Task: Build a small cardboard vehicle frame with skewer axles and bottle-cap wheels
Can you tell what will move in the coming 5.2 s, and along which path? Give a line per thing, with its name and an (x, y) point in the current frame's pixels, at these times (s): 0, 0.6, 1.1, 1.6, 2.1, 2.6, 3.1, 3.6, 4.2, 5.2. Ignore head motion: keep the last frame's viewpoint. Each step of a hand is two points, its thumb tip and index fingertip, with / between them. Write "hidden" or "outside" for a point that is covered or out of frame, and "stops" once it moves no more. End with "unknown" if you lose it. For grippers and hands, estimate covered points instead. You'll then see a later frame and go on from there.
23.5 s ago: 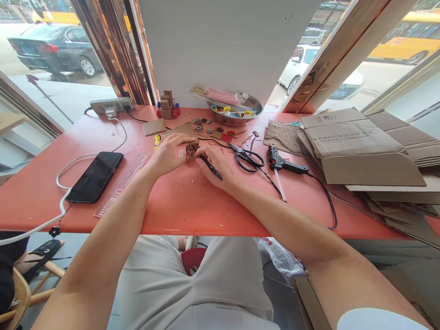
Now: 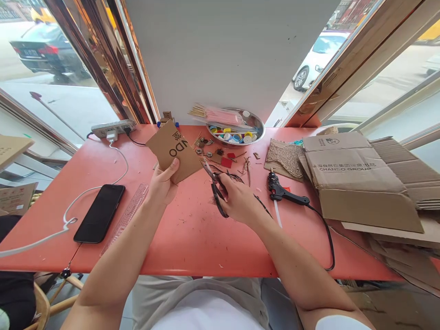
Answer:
printed cardboard piece: (174, 151) (175, 153) (175, 154) (178, 155) (191, 163) (190, 163) (194, 165) (194, 165) (193, 163) (213, 177)
black scissors: (215, 184) (214, 187) (215, 186) (216, 183) (217, 183) (217, 182) (218, 181) (217, 181) (229, 179) (239, 187)
left hand: (178, 158)/(175, 147) (180, 160)/(177, 147) (180, 162)/(174, 143) (182, 163)/(176, 147) (193, 171)/(189, 160) (194, 171)/(188, 159) (199, 174)/(198, 161) (198, 174)/(197, 161) (194, 168)/(191, 168) (203, 168)/(195, 177)
right hand: (210, 193)/(211, 188) (206, 195)/(213, 186) (207, 191)/(216, 186) (211, 190)/(216, 186) (217, 191)/(218, 184) (211, 187)/(218, 184) (217, 189)/(220, 182) (214, 187)/(217, 184) (217, 179)/(217, 184) (222, 171)/(232, 193)

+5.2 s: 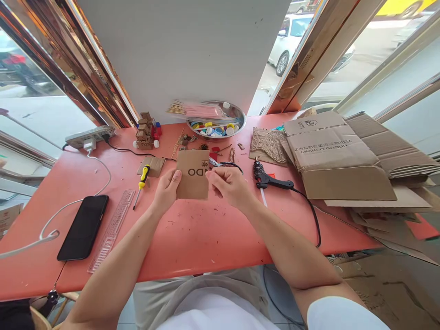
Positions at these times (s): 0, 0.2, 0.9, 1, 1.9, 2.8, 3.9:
printed cardboard piece: (192, 174) (182, 167) (203, 172) (201, 174) (178, 212) stops
clear plastic ruler: (112, 231) (112, 231) (112, 231) (112, 231) (117, 218) (170, 221) (183, 209)
left hand: (186, 166)/(180, 176) (177, 161)/(175, 176) (178, 165)/(191, 182) (181, 168)/(188, 177) (132, 242)/(119, 217) (142, 243)/(163, 225) (196, 251)/(194, 223)
right hand: (200, 167)/(215, 188) (215, 158)/(224, 179) (210, 158)/(211, 167) (208, 159)/(208, 166) (202, 189)/(203, 176) (182, 217)/(173, 213) (198, 207)/(186, 199)

